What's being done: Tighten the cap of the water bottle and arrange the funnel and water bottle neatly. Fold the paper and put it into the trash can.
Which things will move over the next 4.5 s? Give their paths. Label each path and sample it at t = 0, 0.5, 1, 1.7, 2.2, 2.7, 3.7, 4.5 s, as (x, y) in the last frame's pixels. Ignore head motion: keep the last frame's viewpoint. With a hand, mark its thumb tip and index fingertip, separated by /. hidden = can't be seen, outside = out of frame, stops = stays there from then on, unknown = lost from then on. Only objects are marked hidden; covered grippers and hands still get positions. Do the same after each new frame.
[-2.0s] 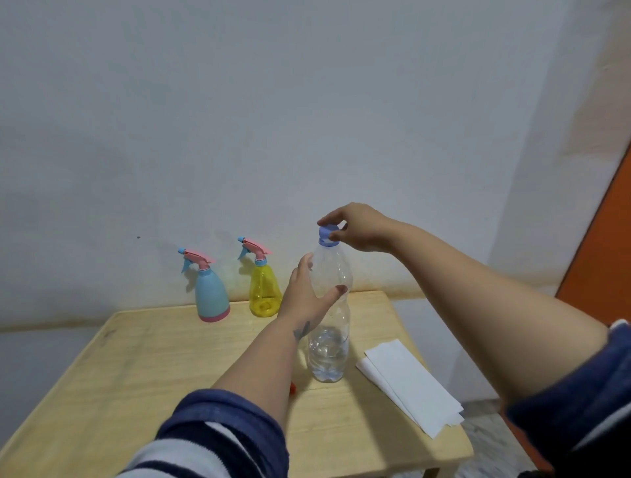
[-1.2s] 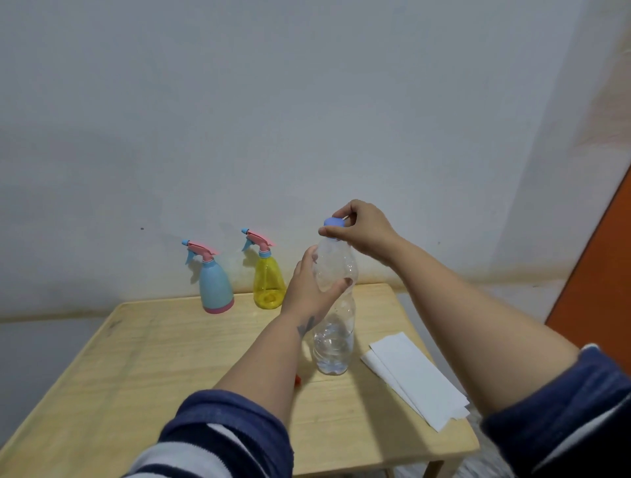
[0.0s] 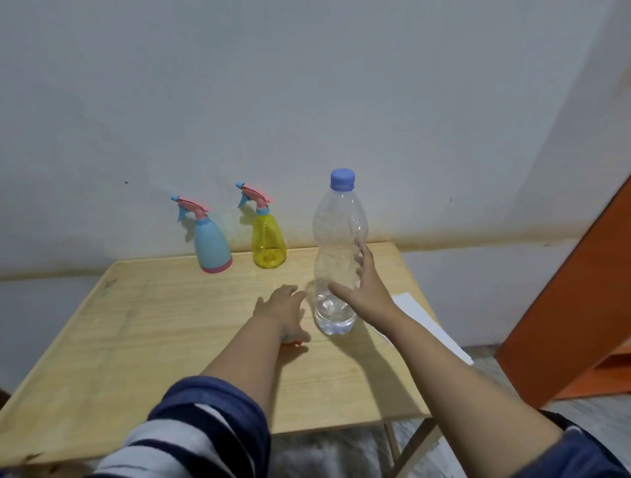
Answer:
clear plastic water bottle: (339, 255) (340, 252) (368, 204) (384, 187) (380, 193) stops
blue bottle cap: (342, 179) (344, 178) (375, 128) (391, 132) stops
red plastic funnel: (294, 342) (297, 328) (322, 250) (344, 247) (341, 251) stops
white paper sheet: (429, 323) (429, 323) (429, 323) (429, 323) (429, 323) (429, 323) (416, 326) (442, 319)
left hand: (308, 339)/(305, 289) (289, 325)/(297, 316) (337, 257)/(320, 243) (353, 254)/(337, 239) (352, 255)/(320, 236) (398, 326)/(380, 301) (394, 337)/(377, 308) (424, 330)/(402, 298)
right hand: (328, 285)/(354, 240) (321, 289)/(353, 245) (350, 235)/(379, 200) (366, 218)/(392, 189) (373, 233)/(406, 202) (418, 324)/(421, 315) (412, 342)/(411, 346) (451, 310)/(435, 305)

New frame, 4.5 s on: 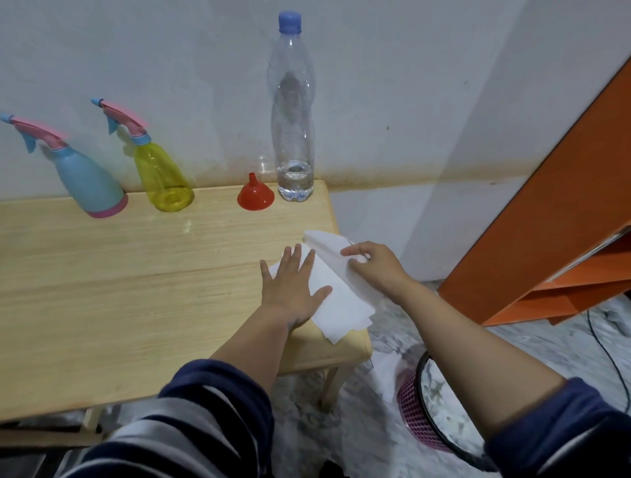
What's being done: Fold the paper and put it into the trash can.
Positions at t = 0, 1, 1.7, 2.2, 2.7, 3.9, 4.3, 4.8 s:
white paper sheet: (343, 271) (360, 238) (306, 228) (41, 252) (6, 276) (100, 246) (90, 265) (69, 300)
left hand: (327, 282)/(309, 246) (334, 305)/(303, 259) (240, 188)/(219, 154) outside outside (90, 251)/(79, 225) (75, 275)/(69, 248) (49, 323)/(48, 292)
right hand: (356, 261)/(342, 254) (387, 222)/(374, 194) (276, 208)/(249, 175) outside outside (106, 250)/(122, 223) (99, 275)/(114, 248) (76, 320)/(98, 289)

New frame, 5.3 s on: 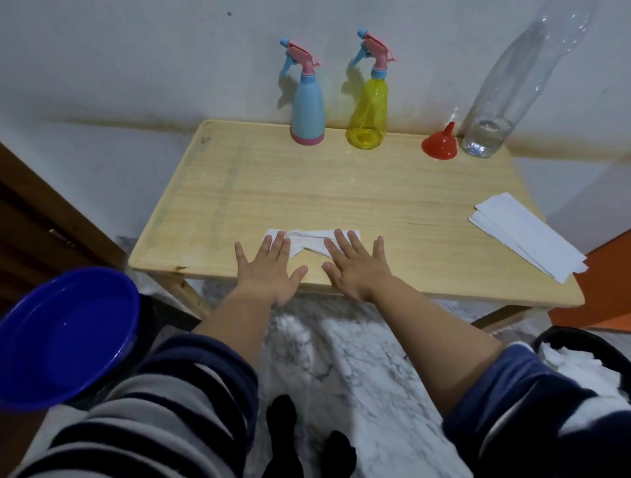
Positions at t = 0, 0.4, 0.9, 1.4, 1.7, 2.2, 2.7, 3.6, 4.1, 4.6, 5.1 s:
white paper sheet: (311, 241) (317, 268) (329, 248) (367, 162) (368, 156) (371, 166) (373, 212) (378, 266) (387, 262) (424, 189) (414, 162)
left hand: (303, 264)/(286, 235) (294, 288)/(290, 255) (280, 281)/(291, 271) (329, 190)/(341, 178) (349, 164)/(351, 155) (364, 181)/(354, 165) (365, 233)/(354, 209) (353, 290)/(354, 257) (342, 264)/(354, 266) (385, 187)/(394, 188) (396, 163)/(395, 160)
right hand: (326, 261)/(328, 236) (350, 283)/(337, 262) (375, 256)/(351, 238) (405, 168)/(386, 157) (397, 164)/(386, 155) (389, 180)/(391, 167) (392, 230)/(397, 210) (411, 288)/(400, 264) (442, 272)/(412, 258) (468, 191)/(446, 179) (447, 174)/(438, 177)

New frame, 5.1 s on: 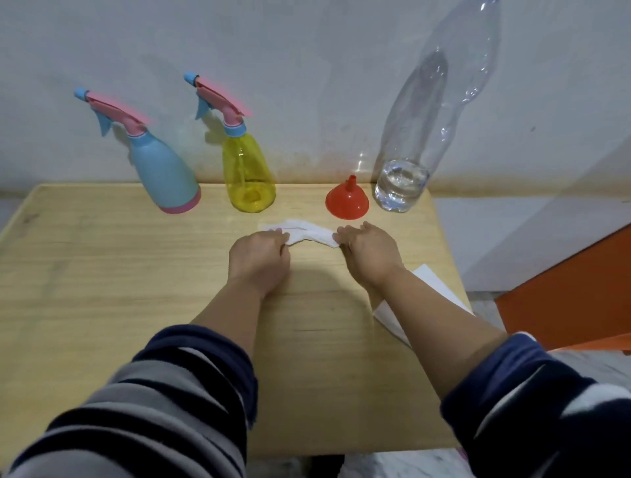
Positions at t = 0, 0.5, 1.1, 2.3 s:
white paper sheet: (309, 233) (306, 259) (288, 382) outside
left hand: (281, 241)/(286, 230) (299, 286)/(286, 256) (280, 433)/(267, 367) (594, 401)/(598, 399)
right hand: (352, 245)/(343, 247) (327, 286)/(338, 256) (307, 433)/(332, 373) outside

